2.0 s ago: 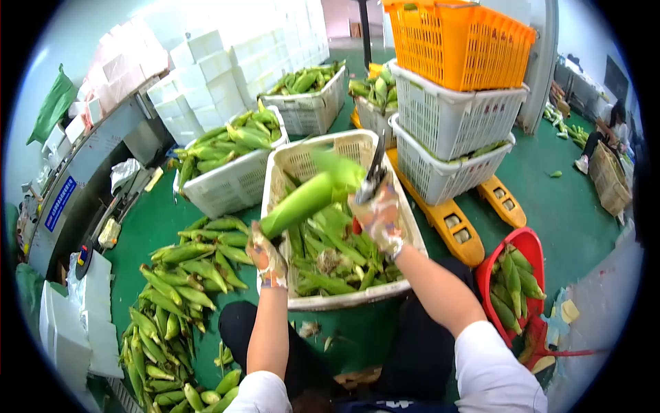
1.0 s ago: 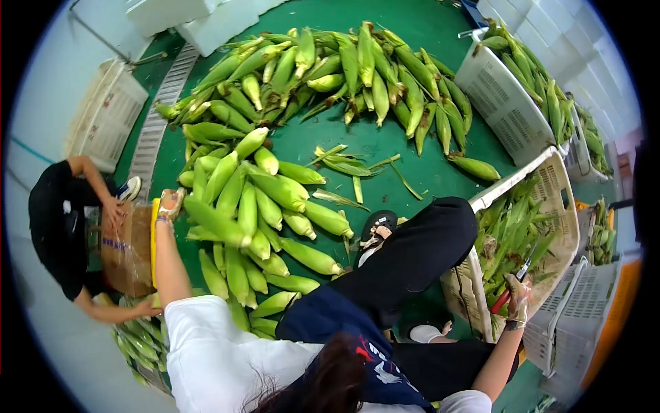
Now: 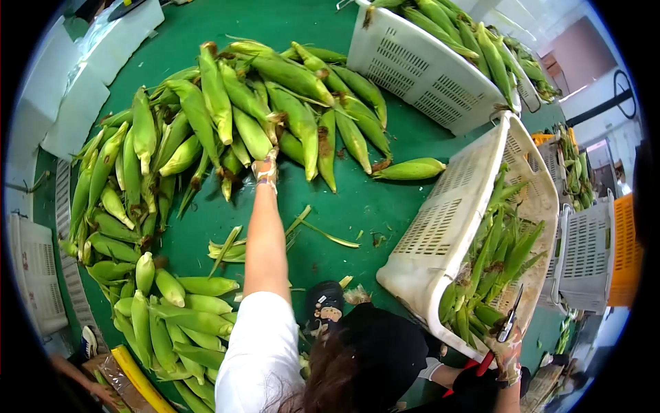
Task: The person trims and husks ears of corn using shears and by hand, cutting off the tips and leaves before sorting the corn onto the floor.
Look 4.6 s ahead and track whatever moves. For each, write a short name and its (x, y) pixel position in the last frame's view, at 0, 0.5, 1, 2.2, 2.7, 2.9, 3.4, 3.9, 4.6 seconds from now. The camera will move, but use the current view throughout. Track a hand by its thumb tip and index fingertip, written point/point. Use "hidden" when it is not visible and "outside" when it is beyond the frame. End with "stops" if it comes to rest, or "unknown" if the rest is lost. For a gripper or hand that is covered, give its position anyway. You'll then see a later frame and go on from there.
red-handled pruning shears: (503, 332) (552, 329) (585, 317) (572, 337) (579, 354) (576, 362) (578, 348) (578, 358) (576, 355)
green ear of corn: (253, 133) (484, 257) (569, 334) (576, 334) (576, 363) (576, 369) (577, 356) (578, 359) (572, 375)
left hand: (277, 149)/(273, 151) (405, 310)/(403, 287) (521, 336)/(541, 321) (575, 293)/(574, 281) (578, 329)/(578, 307) (577, 340)/(575, 319) (580, 326)/(577, 312) (584, 317)/(582, 308) (551, 358)/(568, 313)
right hand: (487, 339)/(500, 324) (541, 328)/(542, 322) (586, 317)/(583, 309) (563, 340)/(568, 331) (569, 357)/(580, 342) (566, 361)/(576, 352) (577, 342)/(578, 335) (572, 359)/(580, 343) (569, 359)/(569, 352)

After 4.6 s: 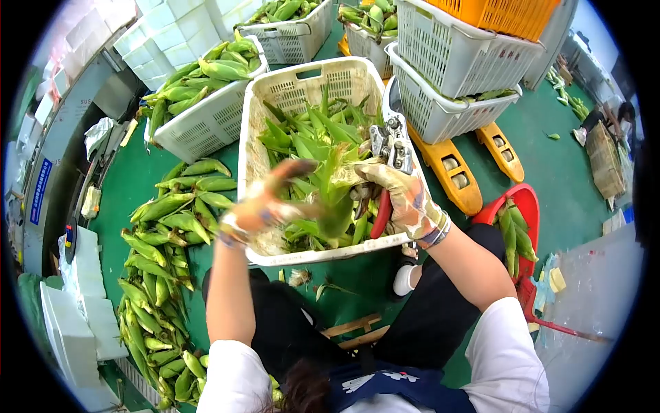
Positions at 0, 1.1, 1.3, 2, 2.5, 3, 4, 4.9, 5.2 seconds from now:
red-handled pruning shears: (392, 150) (375, 184) (352, 242) (342, 211) (329, 231) (329, 208) (365, 89) (356, 127) (354, 123)
green ear of corn: (335, 194) (274, 211) (242, 170) (228, 173) (247, 397) hidden hidden hidden hidden
green ear of corn: hidden hidden hidden hidden hidden hidden (260, 175) (338, 186) (336, 188)
left hand: (307, 207)/(298, 156) (252, 156)/(256, 148) (178, 160)/(189, 151) (157, 166)/(170, 155) (214, 375)/(205, 379) (191, 281)/(187, 286) (229, 249)/(231, 254) (332, 157)/(335, 140) (336, 152)/(330, 145)
right hand: (365, 173)/(357, 167) (359, 204)/(368, 193) (338, 264)/(354, 237) (337, 234)/(329, 230) (322, 252)/(327, 232) (324, 222)/(331, 214) (321, 115)/(331, 89) (351, 147)/(355, 121) (336, 139)/(356, 113)

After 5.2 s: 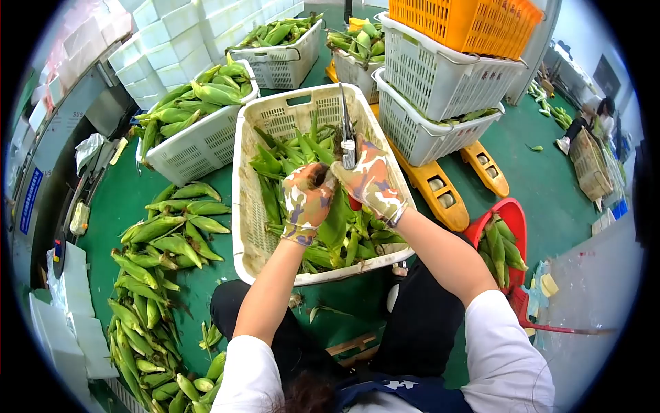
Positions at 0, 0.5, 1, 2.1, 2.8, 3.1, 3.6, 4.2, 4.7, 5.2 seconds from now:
red-handled pruning shears: (349, 150) (401, 146) (395, 154) (380, 150) (375, 167) (359, 175) (390, 176) (385, 174) (376, 171) (353, 161)
green ear of corn: (332, 212) (345, 195) (343, 203) (346, 193) (336, 215) (338, 214) (328, 199) (333, 182) (308, 177) (321, 182)
left hand: (332, 178)/(327, 171) (293, 168)/(290, 163) (331, 175)/(331, 167) (322, 181)/(321, 171) (335, 193)/(329, 181) (333, 192)/(325, 182) (294, 172)/(293, 174) (330, 198)/(305, 177) (275, 164)/(276, 169) (303, 191)/(307, 179)
right hand: (332, 165)/(350, 140) (375, 160)/(375, 156) (377, 170)/(367, 171) (359, 156)/(367, 147) (350, 190)/(360, 173) (346, 190)/(358, 175) (371, 188)/(367, 191) (364, 189)/(354, 192) (360, 176)/(351, 180) (333, 169)/(337, 163)

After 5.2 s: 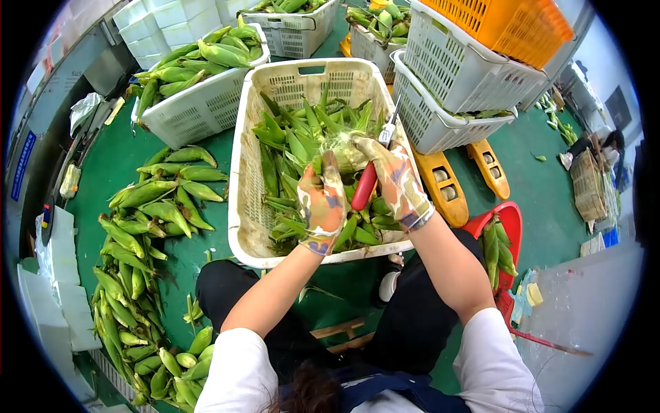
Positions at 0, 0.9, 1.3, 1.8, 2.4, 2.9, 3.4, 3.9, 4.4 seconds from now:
red-handled pruning shears: (382, 142) (392, 153) (387, 141) (369, 127) (345, 165) (380, 138) (393, 120) (344, 200) (355, 211)
green ear of corn: (340, 160) (344, 165) (333, 170) (324, 164) (309, 172) (333, 186) (295, 159) (273, 192) (292, 238)
left hand: (318, 167)/(322, 155) (319, 143)/(314, 157) (299, 141)/(289, 153) (294, 155)/(294, 153) (281, 161)/(270, 157) (318, 204)/(315, 145) (308, 139)/(291, 105) (289, 140)/(279, 125) (310, 190)/(315, 178)
right hand: (359, 148)/(362, 141) (370, 158)/(373, 143) (353, 153)/(356, 141) (354, 120)/(351, 118) (323, 181)/(339, 159) (358, 165)/(351, 151) (385, 133)/(400, 114) (341, 229)/(351, 180) (358, 233)/(357, 196)

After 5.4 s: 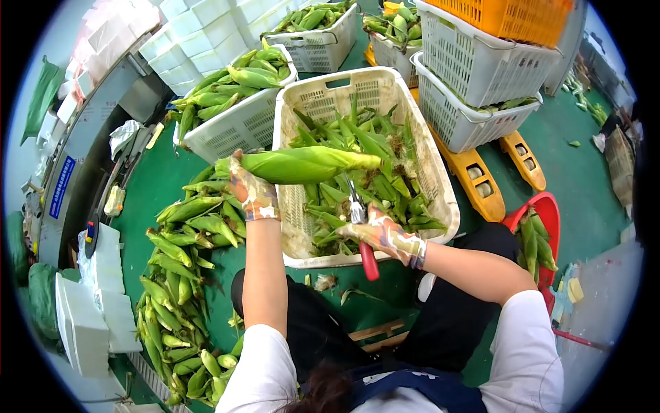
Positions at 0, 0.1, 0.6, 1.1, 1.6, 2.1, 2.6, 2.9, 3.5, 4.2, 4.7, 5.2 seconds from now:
red-handled pruning shears: (358, 215) (358, 203) (365, 189) (351, 192) (371, 168) (335, 200) (355, 250) (396, 161) (391, 205) (355, 230) (266, 202) (351, 135)
green ear of corn: (299, 165) (303, 163) (304, 159) (296, 179) (307, 171) (231, 235) (180, 309) (256, 382) (240, 365) hidden hidden hidden
green ear of corn: hidden hidden hidden hidden hidden hidden (170, 271) (170, 271) (170, 271) (160, 274) (232, 212) (326, 155)
green corn husk leaf: hidden hidden hidden hidden hidden (253, 185) (272, 189) hidden hidden hidden hidden hidden
left hand: (237, 152)/(245, 150) (243, 155)/(249, 153) (239, 161)/(248, 158) (247, 142)/(251, 148) (261, 164)/(274, 160) (185, 233)/(192, 228) (179, 335)/(180, 327) (233, 408)/(241, 406) (198, 335)/(189, 338) (164, 290)/(160, 291) (204, 212)/(209, 189) (319, 130)/(314, 113)
right hand: (340, 232)/(365, 218) (339, 217)/(365, 204) (370, 203)/(374, 192) (353, 211)/(370, 180) (342, 193)/(351, 166) (309, 237)/(316, 202) (329, 231)/(327, 225) (382, 169)/(381, 152) (383, 219)/(390, 199) (349, 245)/(347, 211) (262, 225)/(260, 179) (333, 146)/(351, 114)

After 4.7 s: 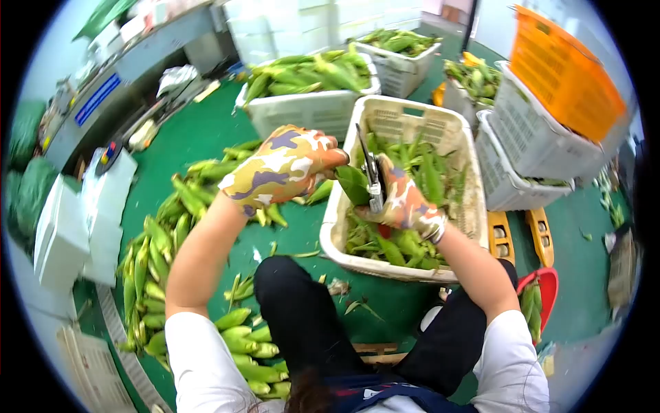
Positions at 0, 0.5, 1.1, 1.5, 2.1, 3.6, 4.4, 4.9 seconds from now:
red-handled pruning shears: (373, 188) (454, 161) (470, 154) (454, 167) (473, 169) (463, 201) (513, 203) (515, 208)
green ear of corn: (351, 184) (435, 169) (441, 188) (445, 204) (434, 180) (415, 204) (458, 194) (463, 195)
left hand: (317, 173)/(337, 154) (433, 147)/(428, 132) (436, 171)/(443, 147) (435, 178)/(440, 171) (415, 152)/(406, 145) (389, 176)/(391, 178) (426, 160)/(428, 165) (441, 158)/(449, 161)
right hand: (362, 207)/(373, 167) (440, 164)/(457, 145) (458, 160)/(466, 139) (453, 177)/(458, 159) (456, 167)/(462, 162) (449, 200)/(445, 203) (501, 205)/(492, 200) (497, 214)/(491, 212)

